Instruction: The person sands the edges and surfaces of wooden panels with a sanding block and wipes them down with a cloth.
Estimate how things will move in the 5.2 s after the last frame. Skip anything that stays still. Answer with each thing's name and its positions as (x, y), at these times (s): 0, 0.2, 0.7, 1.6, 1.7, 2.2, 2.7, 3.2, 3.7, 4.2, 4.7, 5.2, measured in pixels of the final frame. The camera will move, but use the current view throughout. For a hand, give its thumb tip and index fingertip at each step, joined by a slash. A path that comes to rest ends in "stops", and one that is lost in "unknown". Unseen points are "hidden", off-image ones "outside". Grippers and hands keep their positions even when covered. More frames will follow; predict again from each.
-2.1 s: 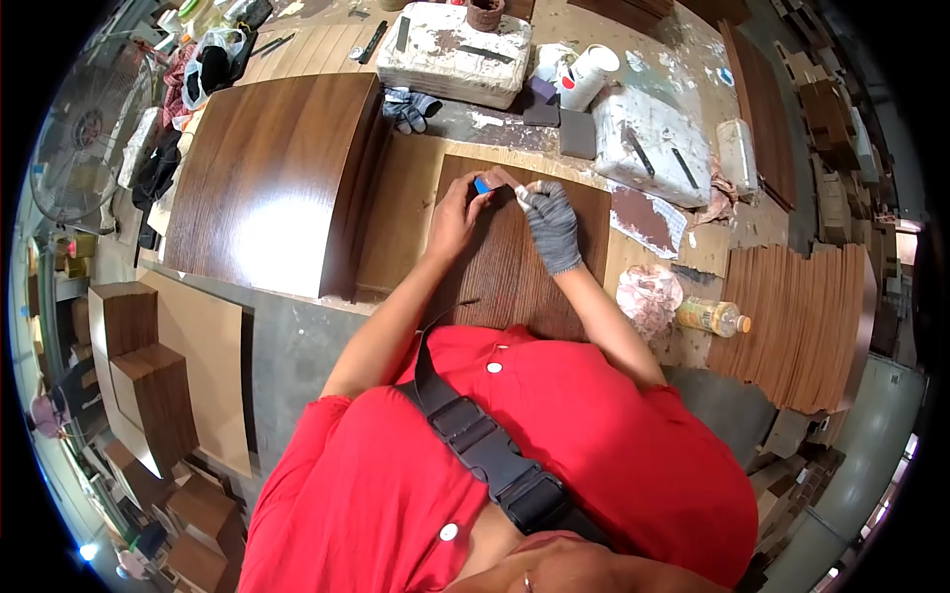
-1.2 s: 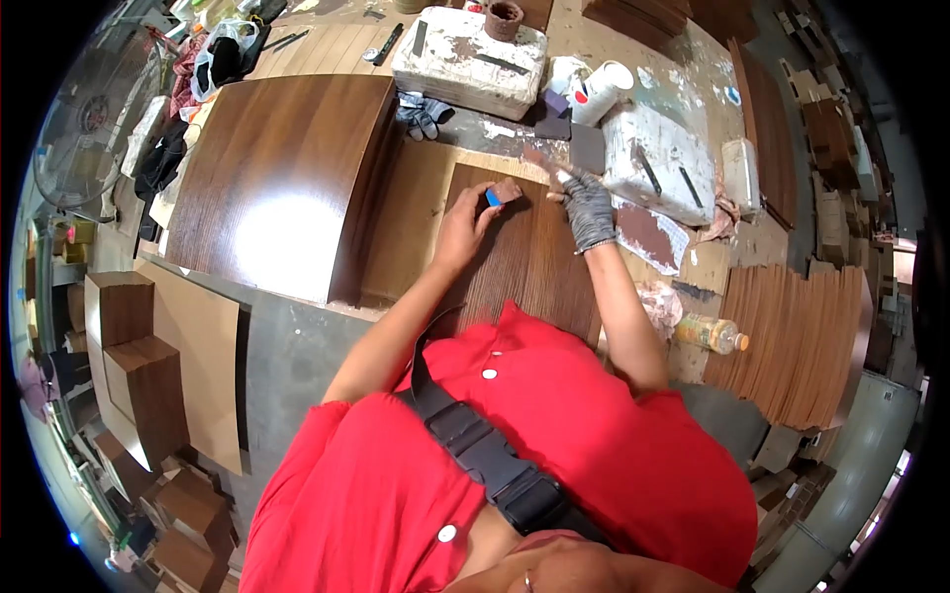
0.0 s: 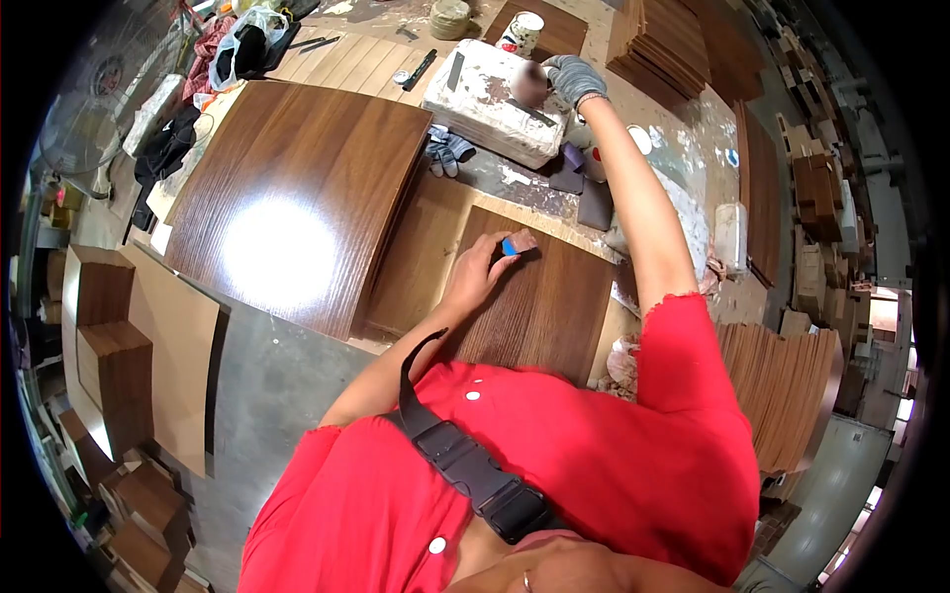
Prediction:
narrow putty knife: (551, 70) (550, 73) (553, 84) (539, 238) (534, 240) (522, 261) (538, 248) (528, 261) (540, 252) (553, 247) (539, 253) (559, 221)
right hand: (543, 69)/(542, 68) (552, 68)/(551, 69) (566, 81)/(557, 80) (558, 251)/(550, 242) (553, 262)/(550, 251) (534, 281)/(533, 272) (543, 268)/(543, 254) (540, 285)/(539, 277) (558, 256)/(548, 247) (571, 251)/(563, 240) (561, 256)/(552, 247) (576, 228)/(568, 217)

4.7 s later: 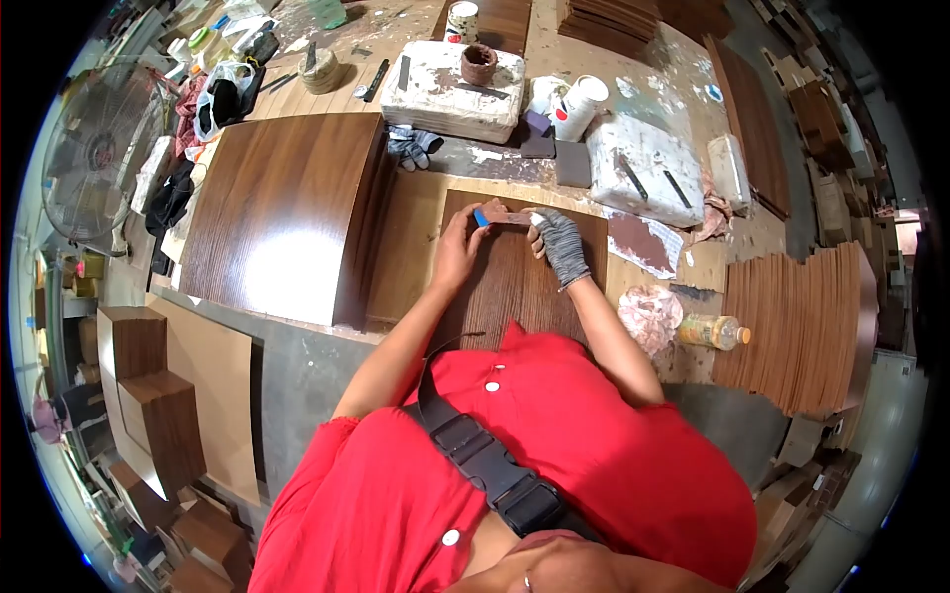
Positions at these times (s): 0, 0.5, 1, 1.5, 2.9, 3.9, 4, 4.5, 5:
blue and purple sanding block: (488, 213) (487, 212) (483, 211) (481, 208) (667, 232) (604, 340) (565, 347) (437, 373) (448, 376)
narrow putty knife: (515, 218) (527, 183) (488, 49) hidden hidden hidden hidden hidden hidden
left hand: (482, 225)/(476, 204) (482, 226)/(474, 207) (484, 225)/(474, 209) (481, 221)/(473, 206) (425, 328)/(447, 323) (396, 334)/(418, 333) (385, 335)/(408, 336) (356, 354)/(377, 362) (353, 354)/(374, 363)
right hand: (537, 216)/(527, 210) (545, 186)/(536, 178) (495, 46)/(493, 44) (517, 100)/(518, 83) (659, 238)/(671, 225) (616, 346)/(607, 330) (576, 353)/(565, 345) (427, 382)/(448, 365) (437, 380)/(460, 371)

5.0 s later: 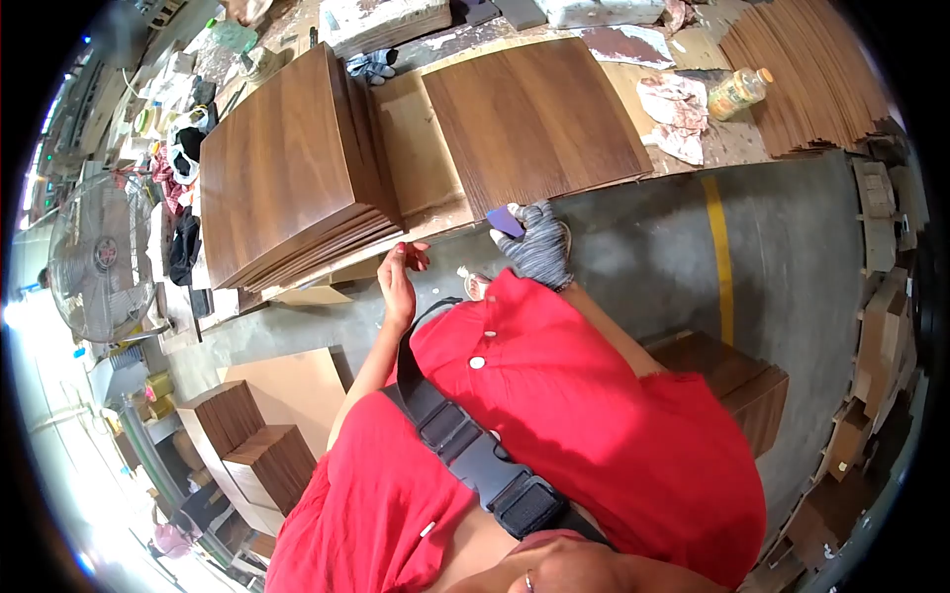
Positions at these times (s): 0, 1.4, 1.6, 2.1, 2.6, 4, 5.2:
blue and purple sanding block: (505, 221) (668, 154) (625, 101) (462, 199) (456, 199) (420, 99) (536, 38)
left hand: (397, 245)/(425, 248) (474, 160)/(495, 169) (539, 124)/(532, 102) (547, 122)/(528, 98) unknown
right hand: (497, 233)/(514, 210) (680, 155)/(675, 148) (637, 96)/(617, 100) (475, 200)/(454, 189) (470, 203)/(449, 194) (423, 98)/(412, 91) (531, 37)/(541, 33)

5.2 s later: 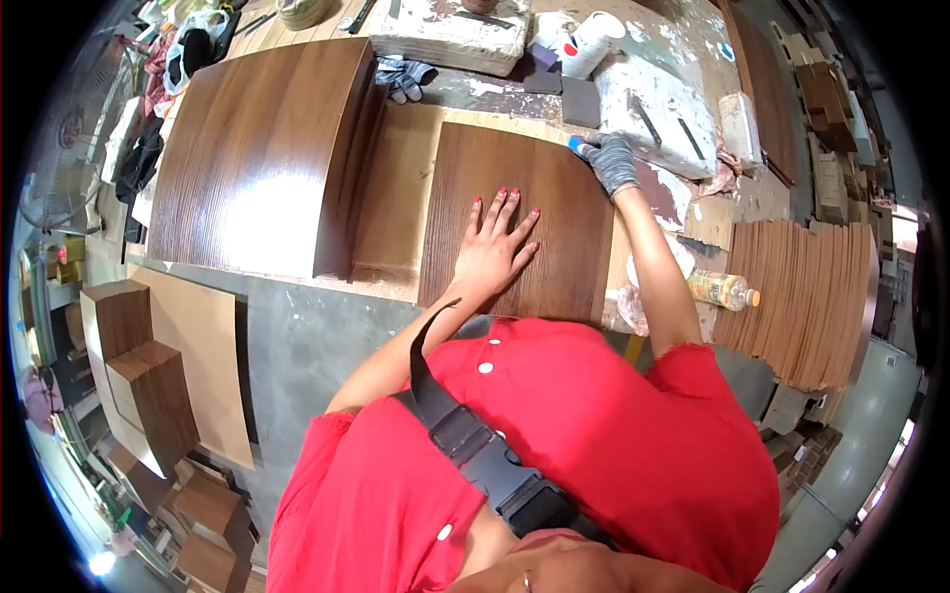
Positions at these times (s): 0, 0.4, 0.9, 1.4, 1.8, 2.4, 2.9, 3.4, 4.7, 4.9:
blue and purple sanding block: (577, 145) (626, 160) (651, 175) (650, 187) stops
stained white and pink cloth: (631, 301) (631, 301) (631, 301) (665, 278) (589, 267) (585, 151) (456, 114) (584, 159) (433, 185) (420, 234)
right hand: (573, 144)/(585, 141) (625, 160)/(633, 154) (653, 176)/(665, 172) (649, 284)/(659, 269) (576, 274)/(586, 251) (567, 162)/(571, 151) (442, 142)/(446, 119) (581, 158)/(576, 150) (419, 227)/(427, 188) (424, 296)/(418, 260)

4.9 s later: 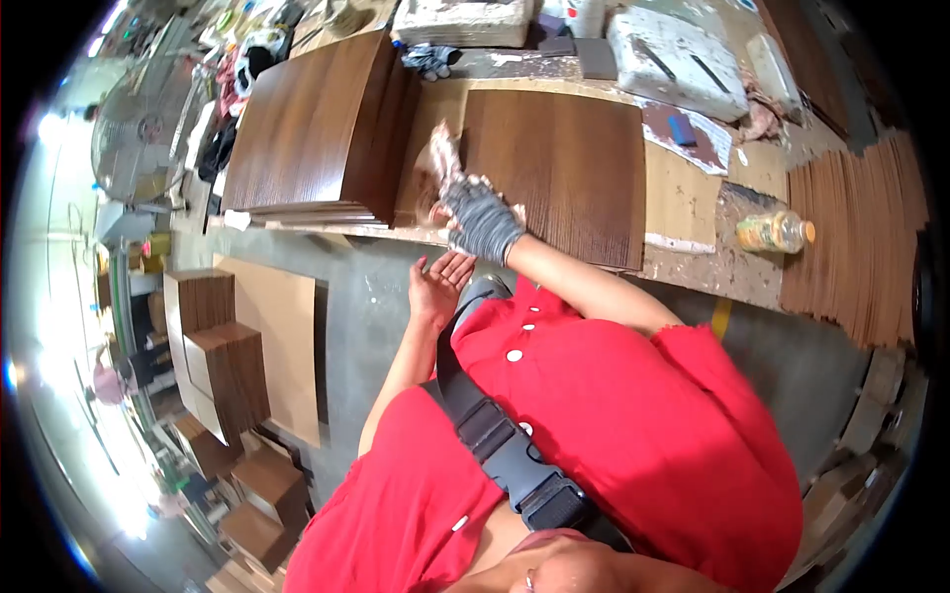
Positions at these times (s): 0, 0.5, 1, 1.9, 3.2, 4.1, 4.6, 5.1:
stained white and pink cloth: (444, 175) (508, 216) (490, 208) (585, 227) (708, 163) (714, 189) stops
dark wood-grain panel: (554, 173) (554, 173) (554, 173) (554, 173) (554, 173) (553, 166) (558, 41) (567, 108)
left hand: (423, 256)/(457, 248) (398, 249)/(426, 268) (482, 178)/(490, 154) (499, 187)/(501, 159) (463, 155)/(445, 135) (469, 114)/(463, 111) outside/(388, 18) (401, 83)/(424, 78)
right hand: (451, 233)/(445, 200) (514, 262)/(516, 235) (479, 249)/(481, 228) (564, 257)/(582, 234) (699, 191)/(710, 181) (632, 134)/(641, 151) (714, 63)/(722, 50) (700, 167)/(717, 152)

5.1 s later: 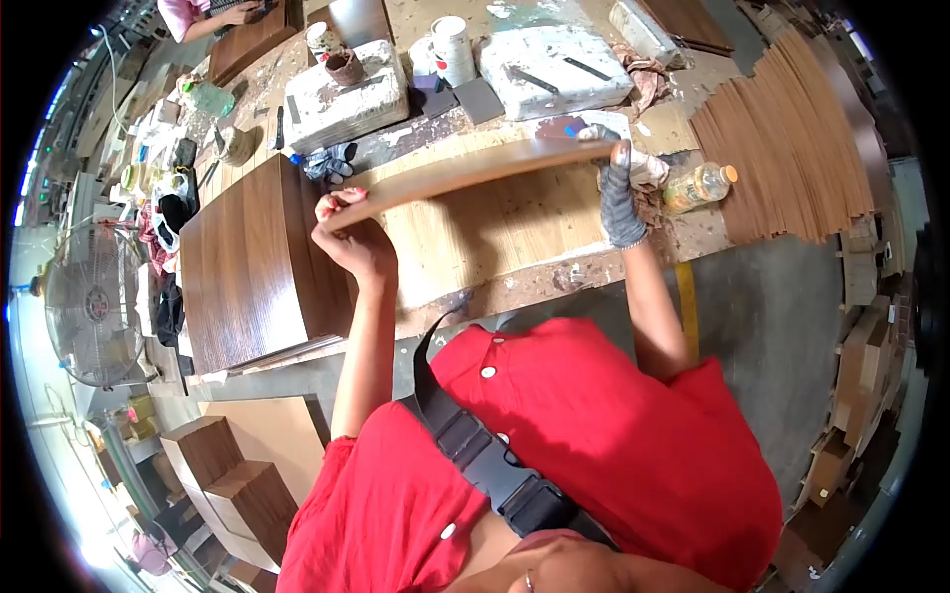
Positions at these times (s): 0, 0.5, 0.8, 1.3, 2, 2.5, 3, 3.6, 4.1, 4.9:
stained white and pink cloth: (644, 181) (644, 181) (644, 181) (635, 194) (504, 260) (537, 243) (512, 260) (521, 260) (509, 254) (694, 155)
dark wood-grain panel: (472, 170) (489, 231) (490, 229) (489, 217) stops
left hand: (320, 217)/(338, 205) (402, 309)/(440, 314) (409, 311)/(435, 337) (412, 304)/(425, 331) (482, 267)/(450, 219) (493, 262)/(503, 233) (491, 283)/(477, 275) (473, 266)/(500, 264) (450, 265)/(468, 262) (440, 249)/(422, 222)
right hand: (610, 165)/(619, 143) (602, 265)/(596, 237) (597, 264)/(593, 244) (637, 217)/(649, 197) (525, 268)/(511, 244) (531, 242)/(530, 223) (493, 261)/(497, 226) (473, 285)/(487, 236) (484, 268)/(471, 235) (664, 150)/(655, 139)

